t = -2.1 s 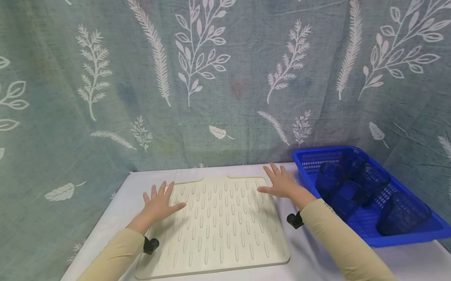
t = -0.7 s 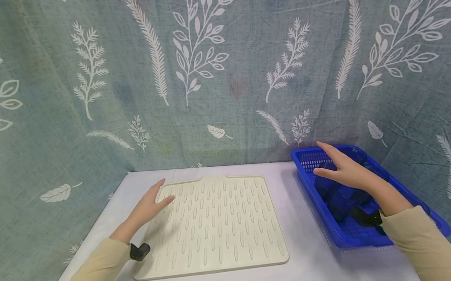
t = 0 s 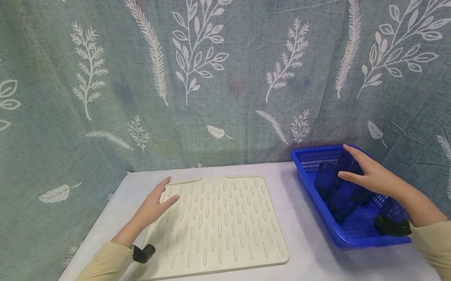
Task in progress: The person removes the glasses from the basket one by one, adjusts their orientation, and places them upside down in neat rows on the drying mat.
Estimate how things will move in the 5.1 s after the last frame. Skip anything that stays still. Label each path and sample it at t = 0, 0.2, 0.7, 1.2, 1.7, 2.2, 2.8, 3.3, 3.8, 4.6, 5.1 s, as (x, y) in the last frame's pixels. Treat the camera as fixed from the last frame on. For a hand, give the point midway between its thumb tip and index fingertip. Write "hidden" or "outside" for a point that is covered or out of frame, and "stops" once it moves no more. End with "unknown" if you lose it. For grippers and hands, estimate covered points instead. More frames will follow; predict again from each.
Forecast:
translucent blue drinking glass: (397, 212) (397, 212) (397, 212) (397, 212) (397, 212) (397, 212) (398, 213) (398, 212) (395, 206) (399, 191) (396, 182)
left hand: (166, 186) (167, 186) (168, 185) (165, 184) (163, 184) (162, 183) (166, 184) (169, 185) (173, 185) (175, 186) (177, 185)
right hand: (332, 158) (339, 160) (356, 162) (372, 171) (383, 179) (389, 186) (394, 197) (397, 200) (393, 190) (401, 173) (396, 162)

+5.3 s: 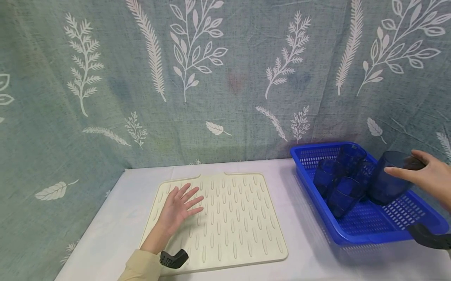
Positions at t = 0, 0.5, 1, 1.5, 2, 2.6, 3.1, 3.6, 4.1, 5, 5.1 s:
translucent blue drinking glass: (393, 178) (391, 172) (373, 169) (347, 172) (324, 174) (305, 180) (289, 186) (274, 189) (262, 189) (251, 188) (250, 188)
left hand: (176, 183) (178, 183) (178, 184) (185, 186) (192, 186) (200, 189) (204, 190) (209, 190) (215, 190) (227, 191) (228, 192)
right hand: (394, 158) (400, 152) (383, 150) (354, 153) (328, 152) (307, 158) (290, 163) (274, 166) (262, 166) (251, 166) (250, 166)

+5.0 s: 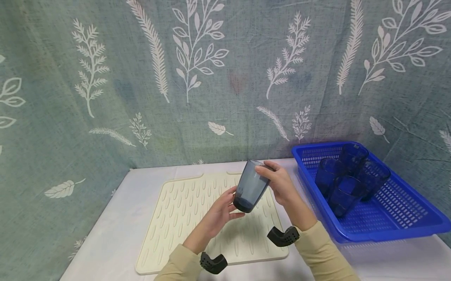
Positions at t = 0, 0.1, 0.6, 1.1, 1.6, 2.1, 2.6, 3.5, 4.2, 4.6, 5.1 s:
translucent blue drinking glass: (252, 187) (251, 187) (248, 186) (245, 185) (242, 183) (238, 179) (233, 178) (230, 179) (228, 180) (226, 181) (223, 182)
left hand: (228, 190) (230, 190) (234, 193) (229, 190) (224, 189) (215, 182) (211, 179) (206, 176) (203, 173) (200, 170) (199, 167)
right hand: (252, 165) (251, 164) (248, 165) (248, 165) (248, 165) (244, 166) (242, 167) (239, 176) (235, 178) (231, 183) (227, 189)

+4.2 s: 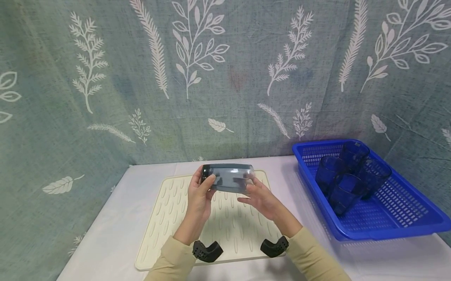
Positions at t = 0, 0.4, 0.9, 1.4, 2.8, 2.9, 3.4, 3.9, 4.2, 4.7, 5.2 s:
translucent blue drinking glass: (228, 178) (226, 178) (223, 179) (217, 178) (200, 180) (198, 180) (193, 181) (185, 181) (183, 179) (179, 178) (176, 178)
left hand: (203, 170) (200, 168) (199, 165) (196, 163) (188, 163) (187, 164) (183, 164) (175, 165) (173, 163) (169, 161) (166, 161)
right hand: (235, 176) (231, 181) (227, 187) (226, 190) (231, 194) (231, 195) (238, 198) (244, 196) (248, 196) (259, 191) (270, 187)

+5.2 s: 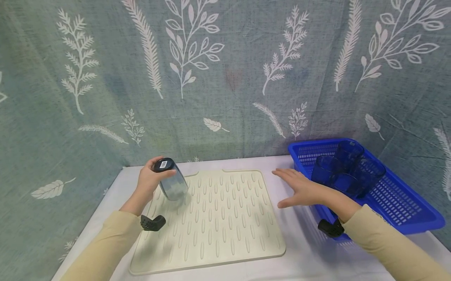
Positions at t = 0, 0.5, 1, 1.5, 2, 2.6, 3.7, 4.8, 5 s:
right hand: (266, 188) (279, 183) (293, 181) (307, 184) (319, 187) (327, 187) (342, 175) (336, 179) (338, 180)

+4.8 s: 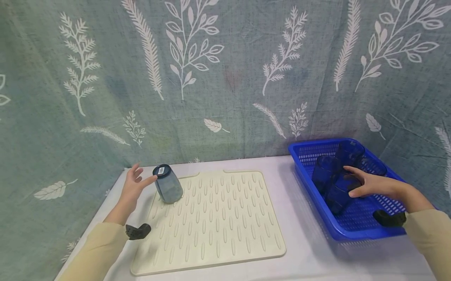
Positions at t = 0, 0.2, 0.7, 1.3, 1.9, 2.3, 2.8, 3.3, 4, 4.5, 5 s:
translucent blue drinking glass: (342, 194) (342, 194) (343, 194) (342, 192) (343, 192) (347, 188) (351, 180) (349, 167) (334, 163) (321, 160) (305, 160)
right hand: (337, 178) (339, 180) (336, 185) (333, 184) (333, 184) (339, 177) (343, 164) (344, 149) (331, 142) (316, 139) (300, 140)

